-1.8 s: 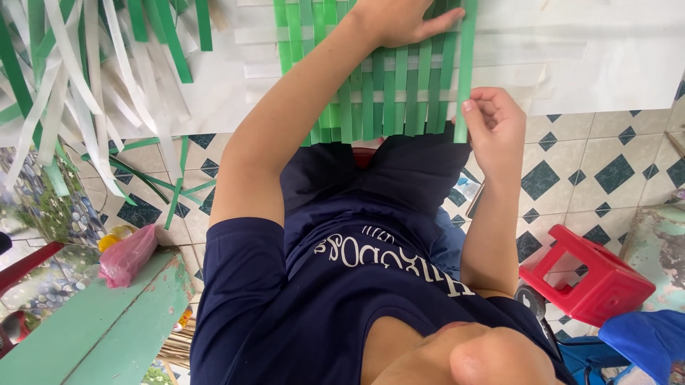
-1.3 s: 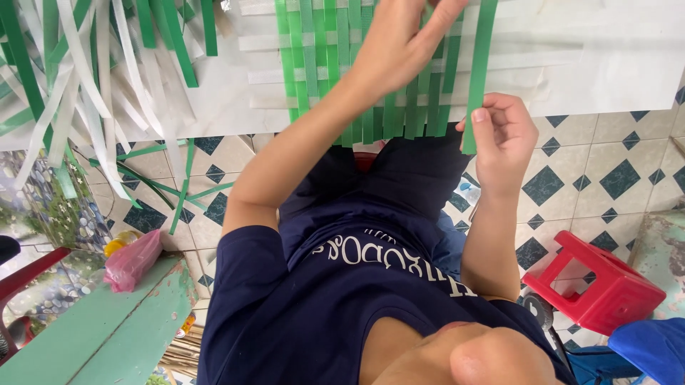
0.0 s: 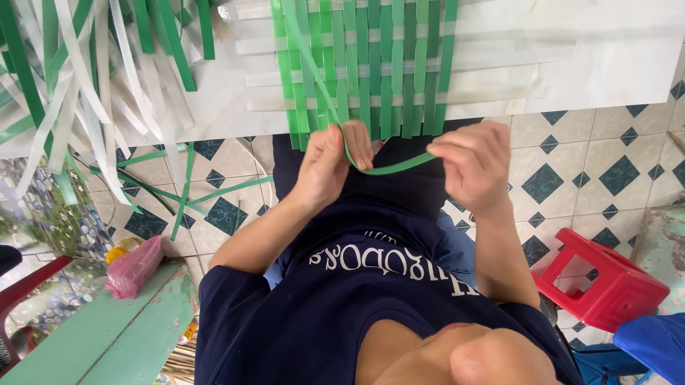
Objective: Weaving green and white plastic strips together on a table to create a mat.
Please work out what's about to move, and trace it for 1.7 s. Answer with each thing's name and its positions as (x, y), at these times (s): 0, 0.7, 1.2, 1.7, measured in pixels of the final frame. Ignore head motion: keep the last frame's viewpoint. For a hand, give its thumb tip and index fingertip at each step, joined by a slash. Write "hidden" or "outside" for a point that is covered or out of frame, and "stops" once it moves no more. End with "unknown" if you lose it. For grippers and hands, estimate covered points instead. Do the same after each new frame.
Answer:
long green plastic strip: (326, 98) (308, 69) (327, 98) (327, 86)
left hand: (334, 127)/(362, 169) (325, 88)/(360, 113) (358, 134)/(383, 159) (387, 129)/(405, 150)
right hand: (447, 143)/(429, 147) (427, 146)/(428, 145) (482, 114)/(474, 113) (458, 124)/(452, 125)

